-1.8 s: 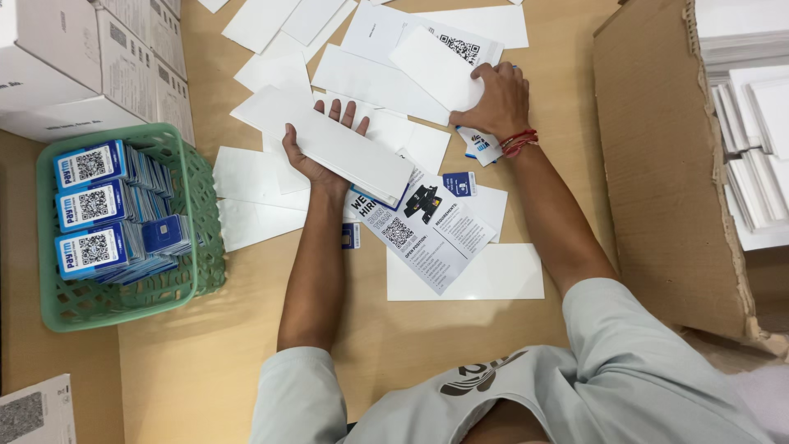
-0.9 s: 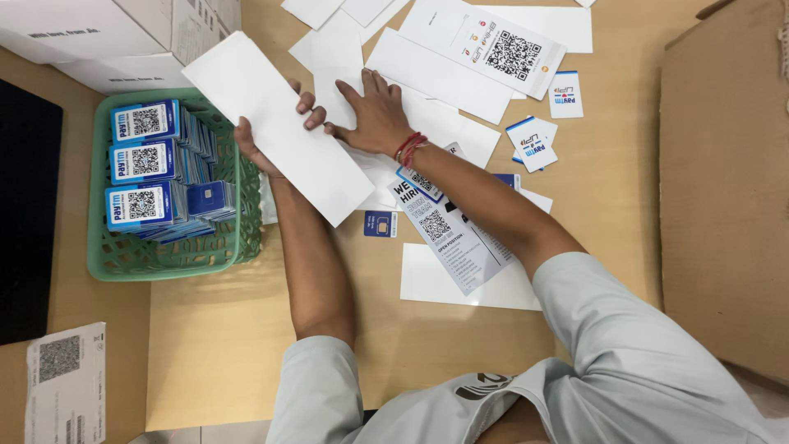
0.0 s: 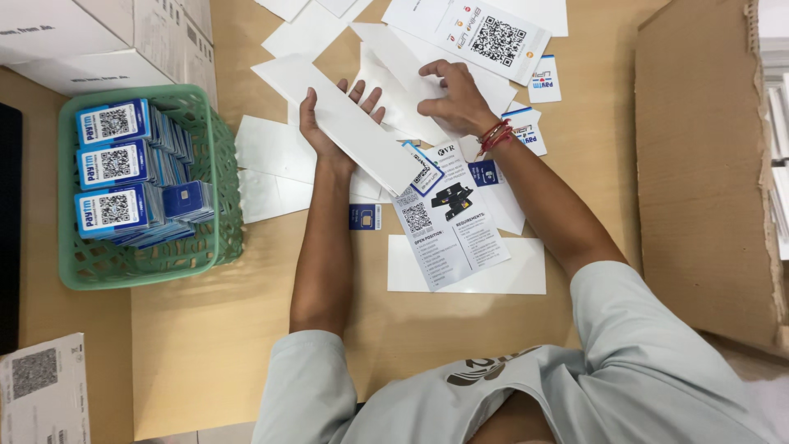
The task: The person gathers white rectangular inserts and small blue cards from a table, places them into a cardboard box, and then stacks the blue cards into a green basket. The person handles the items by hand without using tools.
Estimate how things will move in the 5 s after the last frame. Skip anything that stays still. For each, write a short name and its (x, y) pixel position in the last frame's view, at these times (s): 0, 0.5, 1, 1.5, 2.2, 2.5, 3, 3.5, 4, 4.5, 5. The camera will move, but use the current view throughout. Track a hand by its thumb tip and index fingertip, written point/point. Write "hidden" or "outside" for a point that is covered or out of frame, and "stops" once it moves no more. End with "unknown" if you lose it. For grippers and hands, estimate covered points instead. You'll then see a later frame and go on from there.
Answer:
stack of white inserts: (339, 123) (338, 124) (312, 120) (314, 121) (316, 119) (334, 118) (328, 119) (331, 121) stops
blue Paytm card: (422, 169) (422, 169) (422, 169) (428, 154) (440, 148) (451, 141) stops
white insert: (401, 68) (400, 111) (394, 113) (394, 113) (395, 105) (455, 33) hidden hidden hidden hidden hidden
left hand: (309, 94)/(345, 80) (311, 97)/(337, 84) (282, 95)/(307, 84) (280, 95)/(308, 84) (281, 92)/(312, 82) (307, 89)/(330, 79) (294, 93)/(320, 82) (301, 95)/(325, 81) stops
right hand: (421, 112)/(423, 74) (408, 131)/(415, 99) (429, 140)/(462, 83) (427, 130)/(421, 126) (419, 133)/(429, 112) (478, 39)/(477, 30) (423, 107)/(453, 69) (426, 132)/(456, 99) (427, 123)/(455, 88) (428, 105)/(439, 78) (440, 116)/(461, 78)

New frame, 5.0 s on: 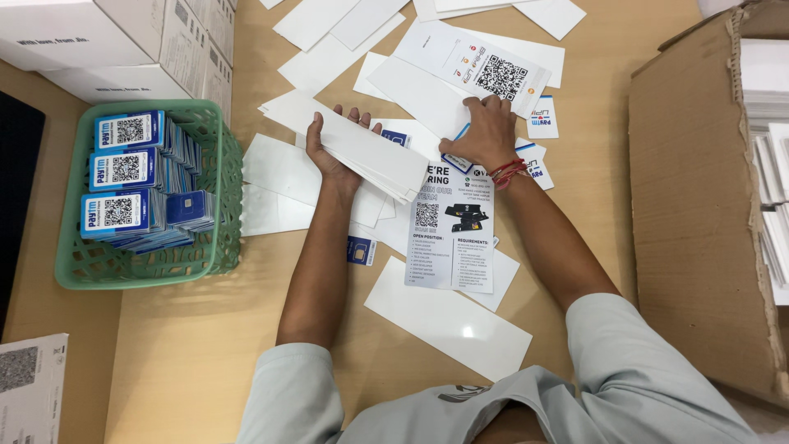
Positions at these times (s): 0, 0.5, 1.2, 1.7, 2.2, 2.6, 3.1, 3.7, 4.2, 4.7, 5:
stack of white inserts: (346, 144) (346, 144) (351, 140) (341, 140) (337, 131) (344, 131) (348, 137) stops
white insert: (422, 96) (419, 83) (358, 135) hidden hidden hidden hidden hidden hidden hidden hidden
white insert: hidden (340, 56) (340, 56) (340, 56) (313, 34) (330, 63) (387, 77) (365, 87) (385, 91) stops
left hand: (317, 118)/(340, 107) (318, 117)/(339, 106) (329, 117)/(344, 106) (322, 118)/(337, 104) (313, 108)/(332, 94) (318, 109)/(338, 91) (324, 110)/(353, 100) (325, 109)/(355, 99) stops
right hand: (447, 144)/(467, 110) (457, 115)/(458, 113) (391, 207)/(385, 150) (414, 198)/(400, 147) (329, 41)/outside (322, 54)/(327, 10) (401, 124)/(396, 91) (411, 114)/(361, 63) (422, 123)/(392, 65) (423, 122)/(398, 67) (420, 125)/(407, 68)

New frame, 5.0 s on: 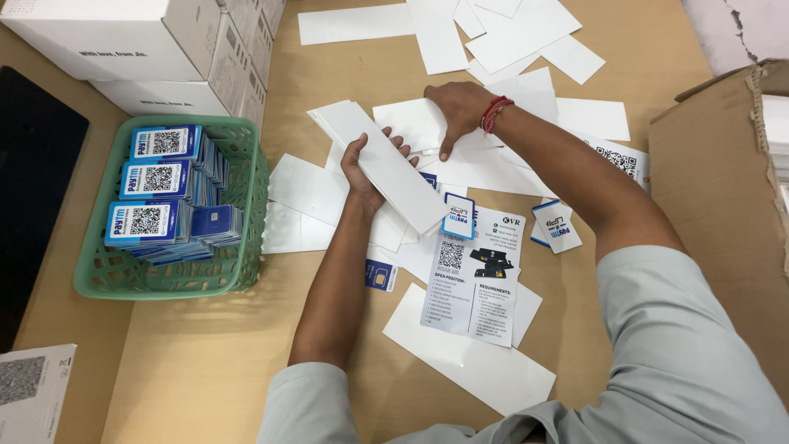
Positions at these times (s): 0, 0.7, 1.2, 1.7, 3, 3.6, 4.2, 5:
stack of white inserts: (378, 166) (388, 157) (393, 157) (378, 154) (382, 150) (382, 152) (376, 150) (430, 156)
white insert: (419, 125) (402, 151) hidden hidden hidden hidden hidden hidden
white insert: (524, 96) (524, 96) (524, 96) (442, 129) (426, 146) hidden hidden hidden
left hand: (363, 137)/(389, 130) (355, 127)/(378, 124) (343, 136)/(368, 127) (369, 143)/(378, 129) (359, 132)/(384, 124) (357, 135)/(376, 127) (350, 135)/(367, 127) (438, 146)/(419, 139)
right hand: (446, 161)/(436, 106) (378, 174)/(367, 152) (481, 195)/(472, 142) (438, 148)/(446, 97) (419, 149)/(415, 129) unknown

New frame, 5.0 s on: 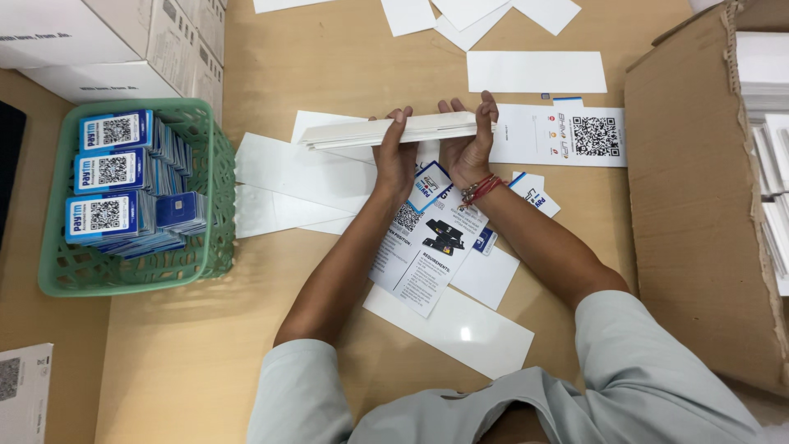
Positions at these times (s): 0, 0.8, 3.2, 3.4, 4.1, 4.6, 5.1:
stack of white inserts: (392, 128) (416, 113) (762, 40) (735, 56) (726, 33) (741, 56) (741, 56)
white insert: (536, 72) (536, 72) (536, 72) (536, 72) (536, 72) (536, 72) (518, 80)
thin stack of white inserts: (302, 179) (302, 179) (302, 179) (302, 179) (302, 179) (302, 179) (300, 199)
left hand: (398, 117)/(380, 112) (341, 107)/(344, 116) (731, 79)/outside (714, 86)/(717, 23) (740, 67)/(730, 43) (547, 156)/(542, 119) (397, 194)/(335, 157)
right hand: (475, 106)/(480, 93) (497, 78)/(480, 90) outside outside outside (685, 81)/(700, 27) (475, 123)/(501, 73)

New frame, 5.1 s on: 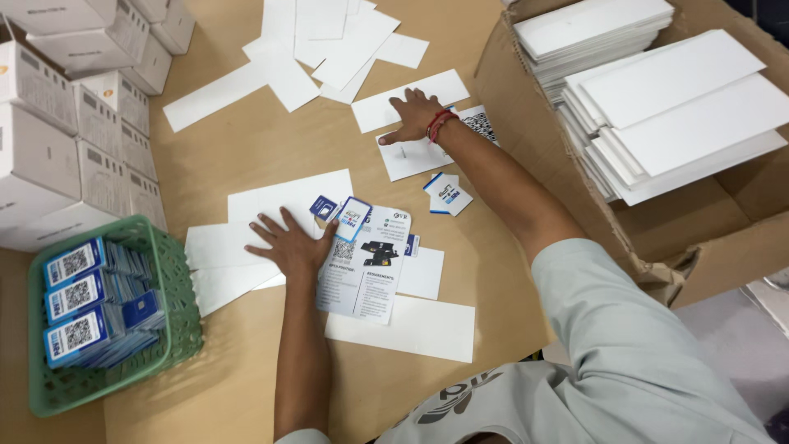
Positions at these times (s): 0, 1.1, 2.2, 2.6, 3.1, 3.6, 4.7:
white insert: (409, 101) (359, 130) (346, 152) (366, 154) hidden hidden hidden
thin stack of white inserts: (253, 250) (300, 197) (298, 176) (293, 172) (285, 175) (279, 175) (257, 172)
left hand: (338, 222)/(278, 209) (299, 218)/(246, 218) (339, 231)/(279, 199) (331, 210)/(274, 194) (338, 223)/(277, 197) (339, 219)/(268, 201) (344, 211)/(322, 188)
right hand: (385, 145)/(396, 100) (335, 210)/(324, 140) (351, 174)/(352, 137) (345, 204)/(332, 147) (341, 211)/(329, 167) (341, 216)/(325, 175) (310, 165)/(304, 145)

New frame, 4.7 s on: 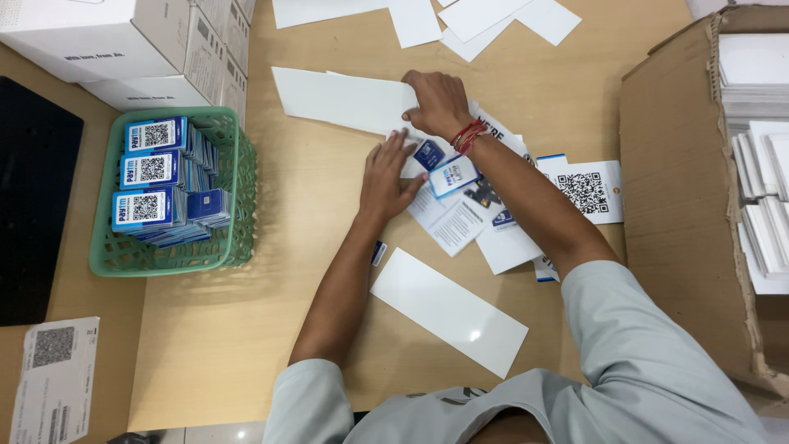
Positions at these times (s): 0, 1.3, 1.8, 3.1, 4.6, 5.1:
glossy white insert: (449, 312) (449, 312) (449, 312) (448, 213) (482, 173) (481, 156)
small Paytm UPI cards: (545, 268) (545, 268) (545, 268) (532, 187) (576, 162) (576, 162)
thin stack of white inserts: (348, 101) (389, 133) (406, 138) hidden (333, 147) (333, 147)
left hand: (424, 175)/(410, 143) (361, 142)/(346, 142) (364, 150)/(348, 150) (316, 160)/(301, 157) stops
right hand: (405, 113)/(408, 88) (429, 126)/(425, 105) (529, 308)/(587, 232) (498, 230)/(506, 203) (461, 188)/(470, 152) (486, 157)/(503, 146)

